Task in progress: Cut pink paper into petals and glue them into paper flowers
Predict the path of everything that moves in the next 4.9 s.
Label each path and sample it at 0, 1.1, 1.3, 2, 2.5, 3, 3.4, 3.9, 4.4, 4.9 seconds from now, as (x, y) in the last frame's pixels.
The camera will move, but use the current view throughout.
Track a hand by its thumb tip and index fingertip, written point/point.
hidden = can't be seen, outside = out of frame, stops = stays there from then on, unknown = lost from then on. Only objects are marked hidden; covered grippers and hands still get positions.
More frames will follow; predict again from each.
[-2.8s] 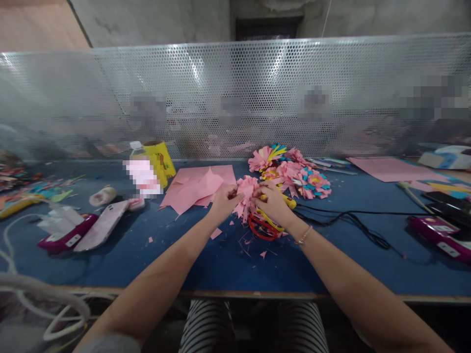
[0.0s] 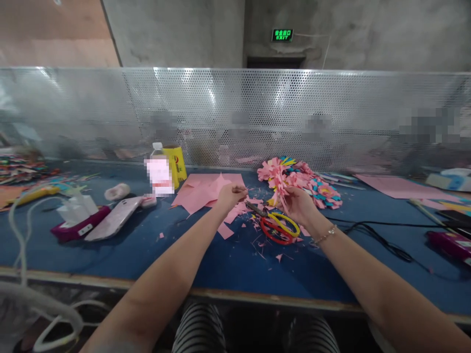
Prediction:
pink paper rosette with ribbon tails: (280, 191) (263, 238) stops
left hand: (251, 194)/(246, 191) (254, 195)/(254, 189) (254, 196)/(257, 190) (194, 175)/(173, 162) (188, 181)/(165, 170) (188, 183)/(170, 173) (190, 177)/(191, 175) (232, 186)/(231, 180) (237, 198)/(241, 194) (245, 196)/(242, 192)
right hand: (284, 191)/(286, 191) (263, 200)/(264, 200) (260, 198)/(262, 204) (288, 179)/(287, 182) (307, 171)/(306, 174) (298, 177)/(298, 177) (291, 183)/(290, 183) (277, 198)/(273, 199) (273, 214)/(277, 217) (277, 230)/(279, 228)

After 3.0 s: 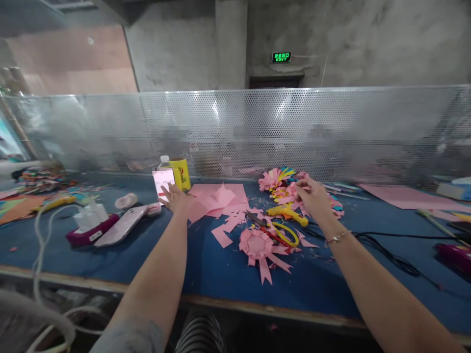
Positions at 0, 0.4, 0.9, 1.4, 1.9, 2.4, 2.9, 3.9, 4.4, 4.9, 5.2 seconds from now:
pink paper rosette with ribbon tails: (256, 244) (256, 244) (256, 244) (256, 244) (256, 244) (256, 244) (253, 228) (233, 233) (244, 236) (256, 238) (246, 235)
scissors with red and yellow handles: (274, 229) (274, 229) (274, 229) (274, 229) (271, 226) (268, 213) (270, 199) (251, 223) (262, 218) stops
yellow hot glue gun: (287, 213) (287, 213) (287, 213) (287, 213) (287, 213) (287, 213) (287, 213) (287, 213) (287, 213) (286, 212) (296, 219)
left hand: (193, 192)/(176, 182) (195, 186)/(195, 184) (233, 194)/(232, 189) (238, 206)/(242, 202) (246, 205)/(242, 201) (249, 203)/(243, 209) (256, 218)/(253, 215) (237, 222)/(240, 218) (246, 226)/(247, 224) (262, 224)/(265, 218) (257, 206)/(257, 208)
right hand: (296, 187)/(297, 186) (290, 193)/(289, 192) (277, 207)/(273, 208) (273, 223)/(278, 226) (277, 240)/(280, 237) (278, 221)/(274, 209) (277, 205)/(276, 196) (260, 231)/(258, 230) (271, 208)/(270, 210) (293, 216)/(293, 216) (304, 226)/(304, 225)

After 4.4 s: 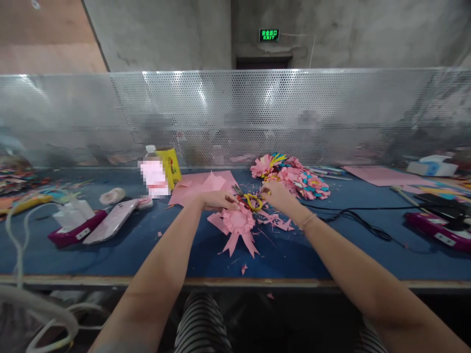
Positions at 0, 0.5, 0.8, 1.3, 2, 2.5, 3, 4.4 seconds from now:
pink paper rosette with ribbon tails: (238, 221) (250, 222) (240, 221) stops
yellow hot glue gun: (277, 195) (278, 195) (287, 201) (285, 195) (280, 186) (263, 184) (261, 179) (260, 180)
left hand: (240, 211)/(241, 210) (255, 209)/(258, 203) (249, 192)/(250, 194) (247, 195)/(245, 190) (248, 189)/(245, 192) (254, 188)/(246, 193) (251, 185)/(244, 193) (253, 185)/(248, 192)
right hand: (263, 193)/(262, 195) (284, 200)/(283, 199) (293, 208)/(294, 207) (291, 201)/(290, 200) (282, 186)/(281, 186) (273, 193)/(271, 187) (271, 188)/(267, 180) (271, 189)/(267, 179)

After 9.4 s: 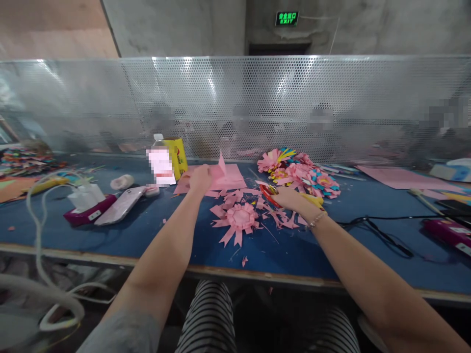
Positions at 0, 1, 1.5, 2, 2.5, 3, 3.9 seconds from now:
scissors with red and yellow handles: (267, 192) (261, 190) (254, 187) (271, 177) (278, 175) (277, 176) (310, 166)
long pink paper sheet: (219, 176) (218, 192) (219, 192) (218, 189) (219, 192) (234, 183) (245, 152)
left hand: (207, 174)/(210, 172) (208, 185)/(210, 183) (209, 186)/(210, 184) (219, 183)/(211, 187) (215, 182)/(214, 181) (229, 169)/(232, 170) (274, 202)/(269, 205)
right hand: (271, 196)/(273, 201) (258, 192)/(266, 191) (259, 195)/(259, 184) (270, 176)/(270, 180) (268, 174)/(268, 180) (262, 182)/(270, 176) (285, 167)/(294, 168)

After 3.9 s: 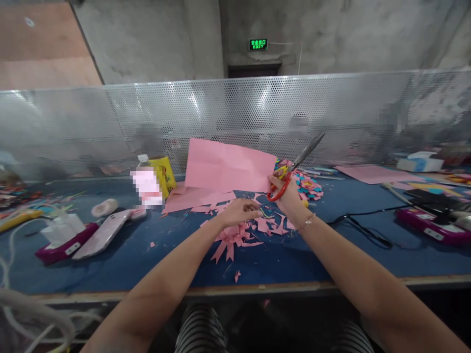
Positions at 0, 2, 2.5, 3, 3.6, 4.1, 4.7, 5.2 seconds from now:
scissors with red and yellow handles: (289, 174) hidden hidden (258, 194) stops
long pink paper sheet: (230, 166) hidden (200, 176) (204, 176) (207, 176) stops

